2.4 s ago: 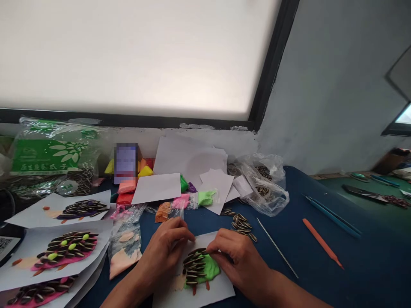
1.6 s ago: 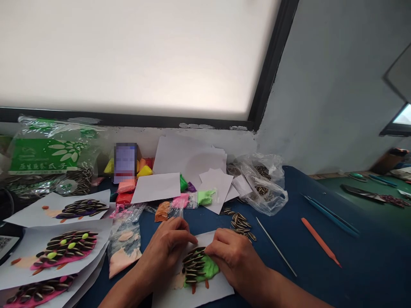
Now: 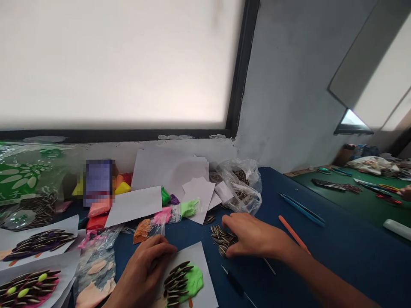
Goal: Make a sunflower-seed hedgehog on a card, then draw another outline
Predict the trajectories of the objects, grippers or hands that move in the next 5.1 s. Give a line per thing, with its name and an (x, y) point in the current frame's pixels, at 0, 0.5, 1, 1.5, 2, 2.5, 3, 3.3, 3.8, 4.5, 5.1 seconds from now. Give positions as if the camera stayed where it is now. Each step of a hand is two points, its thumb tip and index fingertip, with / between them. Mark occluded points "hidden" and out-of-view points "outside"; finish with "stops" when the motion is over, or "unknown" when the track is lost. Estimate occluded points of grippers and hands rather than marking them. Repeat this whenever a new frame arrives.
pile of loose sunflower seeds: (222, 239) (212, 234) (210, 235) (208, 234) (206, 230) stops
striped sunflower seed: hidden hidden hidden hidden hidden (192, 266) (190, 271) (189, 271) (190, 272) (188, 273) hidden
right hand: (230, 255)/(227, 235) (218, 222)/(210, 218) (223, 243)/(218, 249) (221, 250)/(218, 254) (212, 243)/(208, 248) (198, 270)/(190, 270) (195, 269)/(194, 277) (196, 269)/(193, 278) (197, 268)/(200, 282) (195, 268)/(200, 282) (198, 254)/(192, 264)

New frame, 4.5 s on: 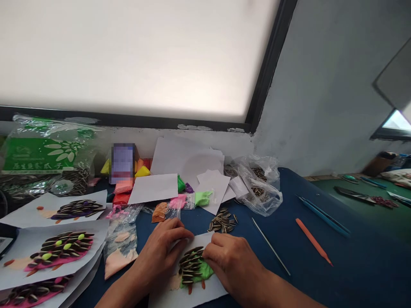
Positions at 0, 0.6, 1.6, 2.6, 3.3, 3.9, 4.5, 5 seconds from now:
striped sunflower seed: hidden hidden hidden hidden hidden (209, 235) (201, 258) (198, 260)
left hand: (189, 235)/(194, 243) (187, 237)/(195, 242) (186, 240)/(196, 248) (185, 239)/(184, 248) (184, 235)/(184, 247) (186, 235)/(183, 245) stops
right hand: (209, 255)/(212, 268) (213, 242)/(207, 250) (209, 253)/(216, 265) (221, 227)/(214, 226) (219, 224)/(213, 228) (214, 235)/(208, 241) (209, 257)/(204, 265) (205, 258)/(202, 268)

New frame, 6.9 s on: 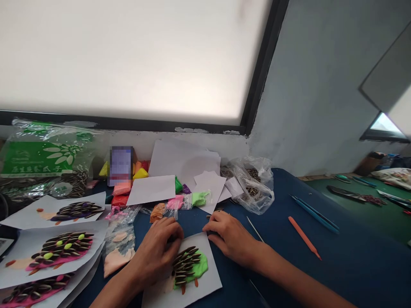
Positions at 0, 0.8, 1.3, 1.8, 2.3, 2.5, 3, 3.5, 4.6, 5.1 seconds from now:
pile of loose sunflower seeds: hidden (222, 222) (215, 219) (216, 219) (217, 219) (217, 219) (217, 219) (217, 219) (217, 219) (216, 215)
striped sunflower seed: hidden hidden hidden (209, 219) (202, 247) (198, 262) (196, 261) (195, 260) hidden hidden
left hand: (180, 236)/(181, 245) (182, 230)/(183, 241) stops
right hand: (210, 235)/(203, 233) (224, 214)/(220, 218) (222, 224)/(216, 227) (217, 225)/(211, 229) (205, 262)/(202, 271) (204, 259)/(198, 268) (202, 257)/(203, 265) (202, 257)/(203, 265) (212, 234)/(212, 240) (220, 219)/(218, 221)

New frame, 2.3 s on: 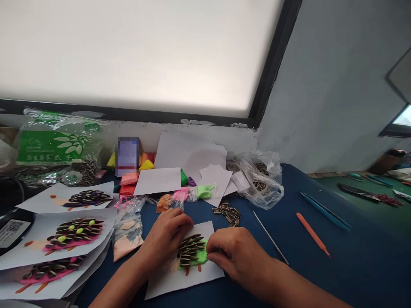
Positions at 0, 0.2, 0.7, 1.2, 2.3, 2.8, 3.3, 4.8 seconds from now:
striped sunflower seed: (208, 240) (204, 253) (202, 252) (201, 251) hidden hidden hidden hidden
striped sunflower seed: hidden hidden hidden hidden hidden hidden (219, 208) (201, 256)
right hand: (211, 254)/(208, 262) (210, 251)/(204, 259) (208, 249)/(209, 257) (208, 249)/(208, 256) (218, 227)/(218, 233) (226, 213)/(224, 215) (222, 208)/(221, 216) (207, 252)/(208, 261)

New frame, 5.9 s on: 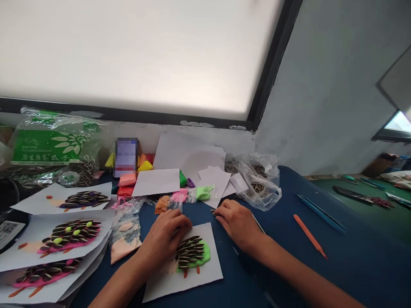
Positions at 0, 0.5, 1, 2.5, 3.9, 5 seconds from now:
right hand: (218, 214)/(215, 216) (219, 218)/(217, 219) (212, 234)/(205, 239) (207, 239)/(203, 245) (219, 214)/(215, 218) (212, 243)/(206, 247)

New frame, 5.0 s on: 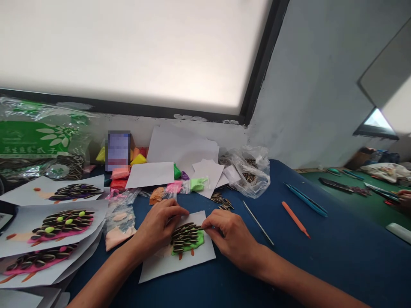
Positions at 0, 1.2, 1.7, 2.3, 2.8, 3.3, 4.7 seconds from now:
right hand: (205, 228)/(200, 231) (200, 227)/(190, 224) (197, 234)/(188, 227) (196, 234)/(188, 229) (224, 199)/(220, 203) (222, 208)/(220, 211) (221, 205)/(220, 209)

